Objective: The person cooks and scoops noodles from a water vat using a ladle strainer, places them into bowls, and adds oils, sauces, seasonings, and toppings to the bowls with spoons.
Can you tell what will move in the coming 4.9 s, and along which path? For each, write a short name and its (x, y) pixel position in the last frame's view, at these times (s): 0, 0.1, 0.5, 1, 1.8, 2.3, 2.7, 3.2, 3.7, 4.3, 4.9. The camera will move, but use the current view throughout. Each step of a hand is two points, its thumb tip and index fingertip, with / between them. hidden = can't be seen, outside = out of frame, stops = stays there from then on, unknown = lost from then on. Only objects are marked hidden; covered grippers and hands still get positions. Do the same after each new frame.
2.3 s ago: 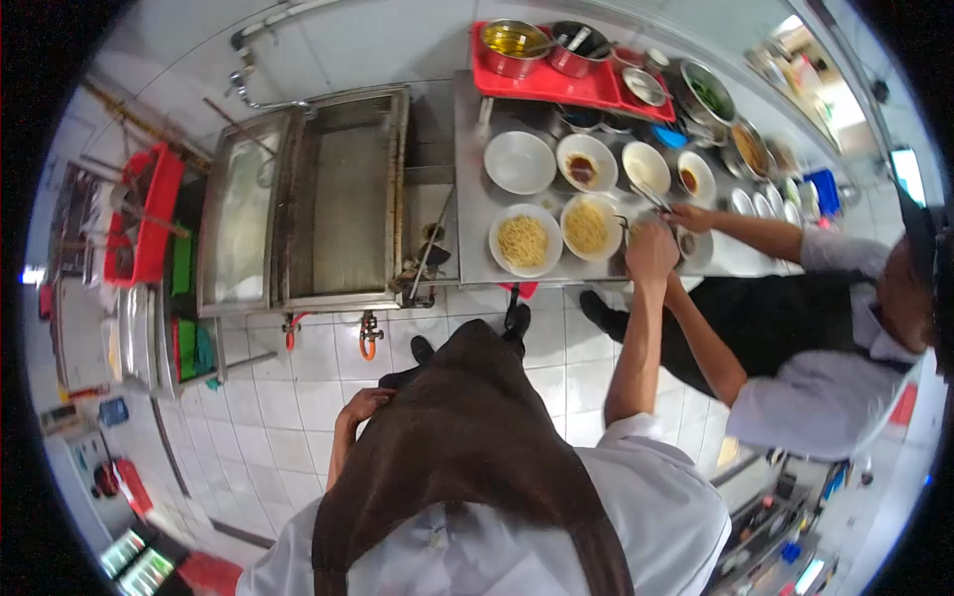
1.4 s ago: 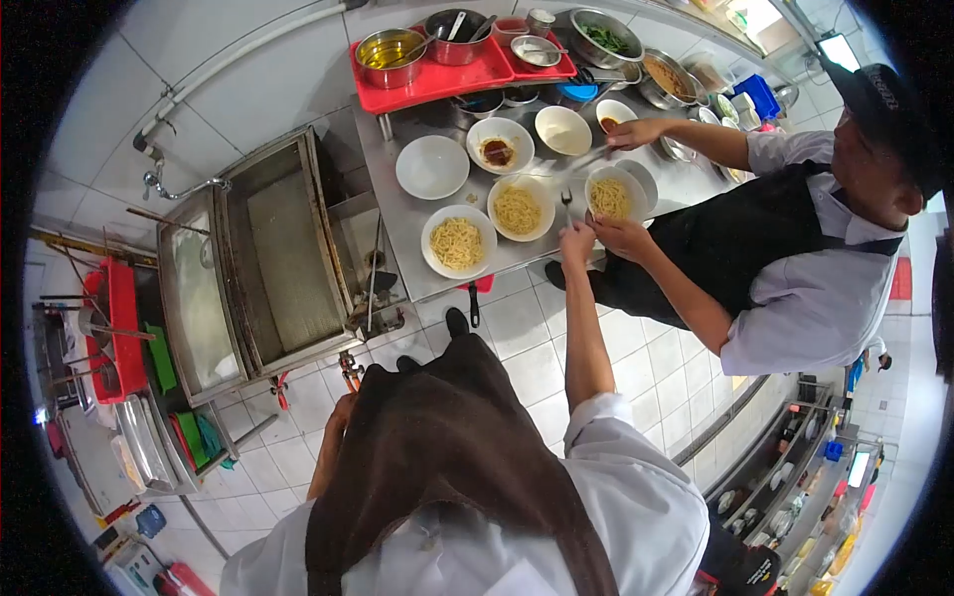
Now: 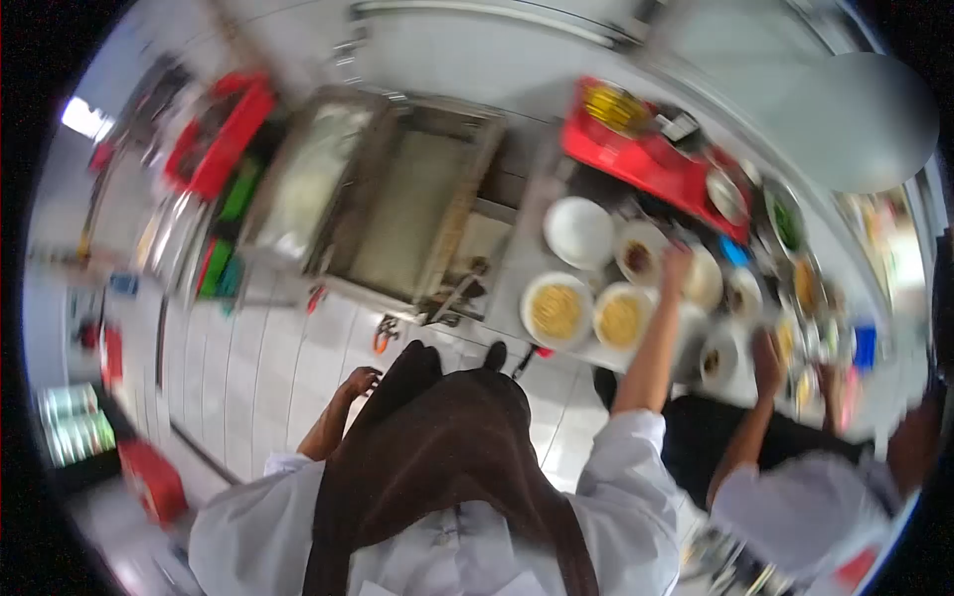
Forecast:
noodle strainer with long wooden handle: (347, 140) (347, 140) (347, 140) (347, 140) (334, 142) (284, 208) (282, 222) (282, 231) stops
long thin metal stirring utensil: (455, 295) (455, 295) (455, 295) (455, 295) (451, 316) (400, 312) (268, 266) (260, 266) (254, 256) (251, 252) (258, 258)
left hand: (376, 378)/(382, 374) (369, 390)/(374, 384) (362, 424)/(368, 421) (262, 316)/(266, 310) (293, 89)/(298, 92) (203, 185)/(216, 195) (199, 207)/(208, 219) (201, 220)/(208, 233) stops
right hand: (668, 245)/(671, 240) (667, 230)/(668, 228) (654, 238)/(665, 236) (463, 312)/(477, 321) (466, 310)/(470, 314) (421, 305)/(423, 294) (259, 255)/(261, 254) (254, 261)/(256, 264) stops

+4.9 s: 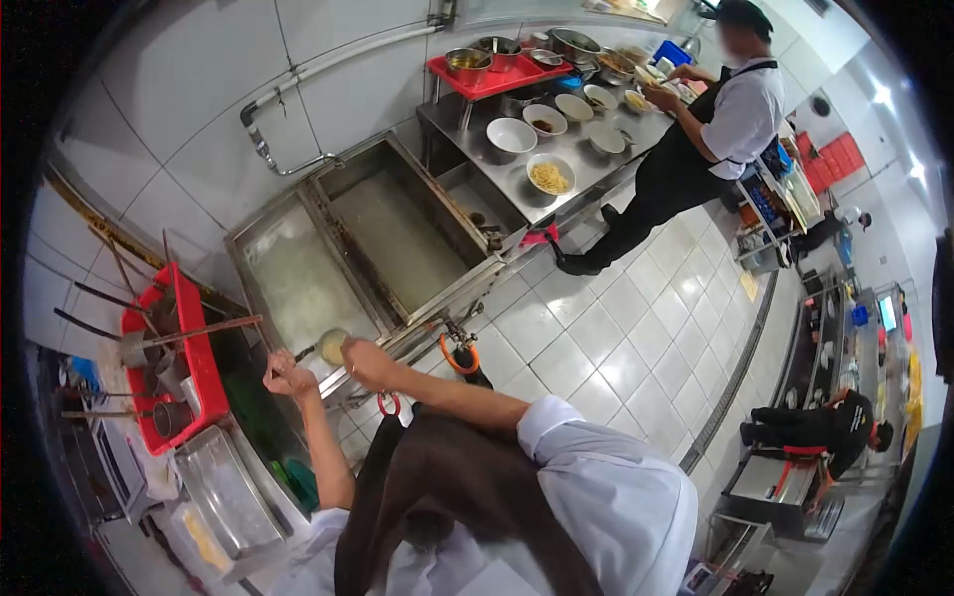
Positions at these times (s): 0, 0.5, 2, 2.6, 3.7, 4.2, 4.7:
long thin metal stirring utensil: (349, 358) (354, 354) (354, 345) (343, 354) (350, 348) (349, 345) (470, 288)
left hand: (274, 359)/(287, 373) (272, 359)/(285, 368) (266, 354)/(278, 369) (271, 358)/(283, 370) (257, 321)/(268, 331) (256, 323)/(269, 334) (254, 326)/(270, 341)
right hand: (349, 364)/(354, 362) (347, 355)/(353, 358) (355, 353)/(361, 353) (352, 351)/(354, 354) (346, 348)/(349, 353) (349, 344)/(353, 347) (493, 298)/(486, 304)

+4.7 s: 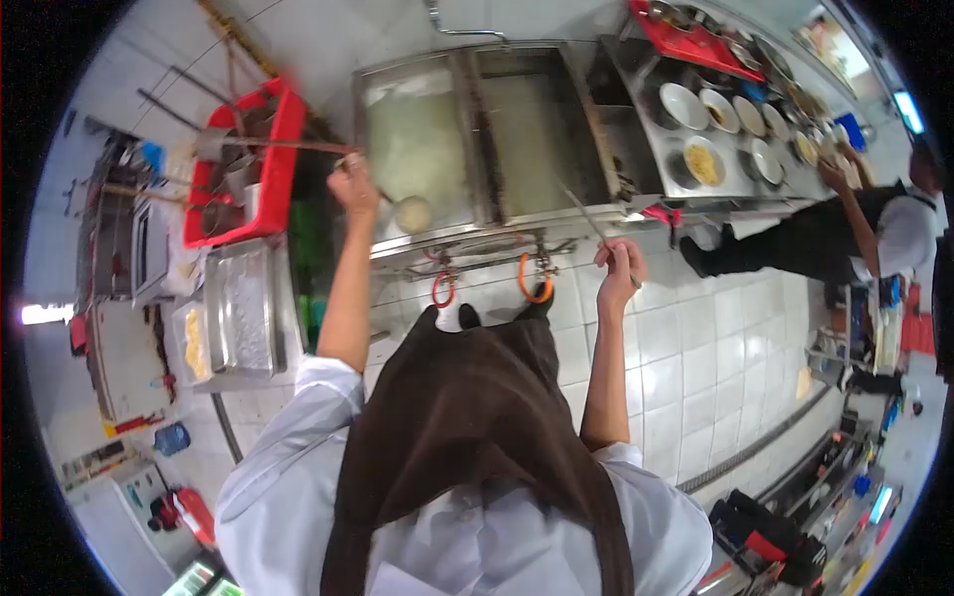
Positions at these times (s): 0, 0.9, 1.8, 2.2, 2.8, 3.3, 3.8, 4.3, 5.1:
noodle strainer with long wooden handle: (410, 215) (458, 205) (464, 204) (448, 216) (453, 213) (466, 193) (438, 197) (411, 208) (377, 208)
long thin metal stirring utensil: (589, 221) (634, 196) (634, 196) (634, 196) (634, 196) (634, 196) (634, 196) (633, 147) (429, 220)
left hand: (351, 153)/(360, 176) (344, 166)/(357, 189) (359, 160)/(372, 181) (350, 162)/(364, 182) (357, 168)/(353, 187) (358, 160)/(376, 172) (354, 160)/(369, 180) (347, 147)/(357, 170) (352, 183)/(355, 200)
right hand: (609, 242)/(600, 244) (676, 226)/(663, 220) (660, 224)/(657, 230) (665, 231)/(662, 235) (665, 228)/(663, 230) (655, 227)/(651, 232) (654, 212)/(645, 214) (653, 155)/(650, 157) (448, 226)/(453, 229)

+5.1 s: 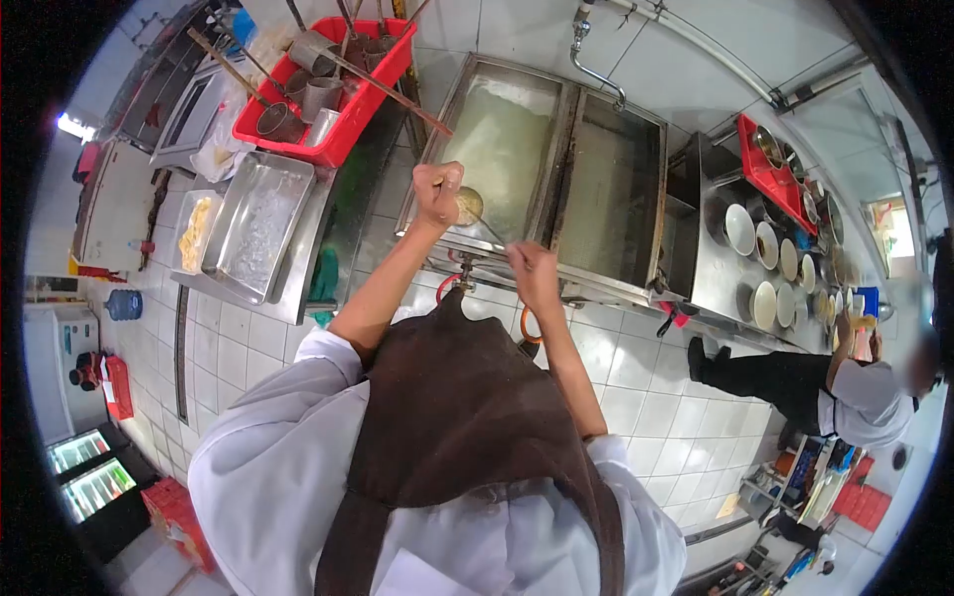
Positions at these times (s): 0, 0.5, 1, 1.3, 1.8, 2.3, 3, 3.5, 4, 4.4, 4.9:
noodle strainer with long wooden handle: (465, 206) (444, 214) (441, 216) (455, 220) (463, 216) (464, 217) (458, 216) (462, 215) (453, 210) (455, 212) (464, 220)
long thin metal stirring utensil: (495, 235) (475, 241) (465, 233) (471, 242) (492, 238) stops
left hand: (457, 171)/(444, 186) (426, 200)/(424, 210) (422, 199)/(419, 210) (436, 192)/(429, 205) (453, 140)/(444, 166) (466, 149)/(453, 171) (465, 154)/(451, 173) (461, 151)/(448, 171) (453, 150)/(442, 170) (453, 147)/(441, 169) (467, 155)/(454, 171)
right hand: (511, 251)/(512, 254) (481, 240)/(482, 252) (476, 243)/(477, 254) (475, 243)/(475, 253) (492, 235)/(492, 246) (494, 238)/(492, 252) (492, 244)/(492, 258) (486, 246)/(488, 255) (487, 245)/(489, 256) (488, 242)/(490, 250) (494, 242)/(495, 249)

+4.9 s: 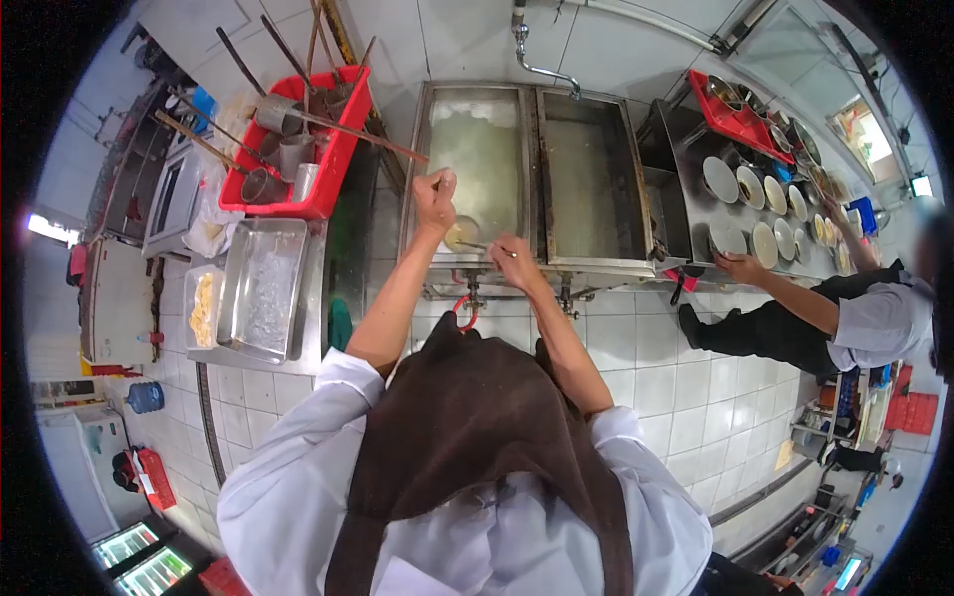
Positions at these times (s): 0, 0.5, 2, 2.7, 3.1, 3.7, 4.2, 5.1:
noodle strainer with long wooden handle: (461, 234) (466, 211) (598, 152) (646, 199) (649, 207) (653, 206) (659, 207) (699, 177)
long thin metal stirring utensil: (484, 247) (489, 233) (609, 263) (628, 242) (627, 240) (630, 242) (635, 244) (714, 265)
left hand: (449, 173)/(440, 191) (439, 175)/(426, 203) (552, 129)/(545, 151) (642, 185)/(618, 197) (646, 188)/(621, 199) (650, 187)/(629, 197) (656, 183)/(630, 194) (685, 141)/(665, 157)
right hand: (493, 250)/(495, 256) (498, 249)/(503, 255) (603, 249)/(599, 235) (629, 243)/(624, 242) (630, 242)/(624, 242) (627, 242)/(622, 244) (635, 245)/(632, 248) (729, 291)/(721, 291)

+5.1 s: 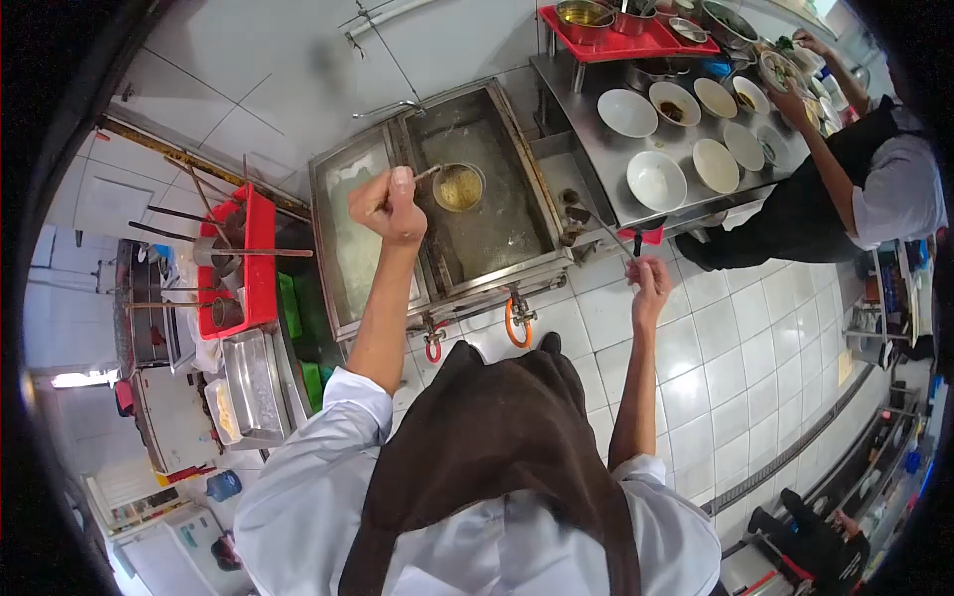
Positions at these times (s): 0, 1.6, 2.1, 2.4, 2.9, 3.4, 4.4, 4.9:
noodle strainer with long wooden handle: (458, 186) (425, 195) (412, 202) (412, 193) (410, 194) (408, 189) (439, 180) (491, 175)
left hand: (400, 169)/(398, 196) (428, 335)/(425, 332) (423, 340)/(422, 333) (435, 345)/(427, 333) (433, 340)/(424, 324) (436, 334)/(430, 329) (420, 372)/(426, 373) (484, 245)/(479, 216)
right hand: (644, 262)/(635, 264) (478, 210)/(475, 220) (461, 226)/(455, 233) (460, 230)/(454, 238) (464, 233)/(459, 242) (464, 226)/(457, 235) (485, 214)/(478, 219) (498, 208)/(501, 219)

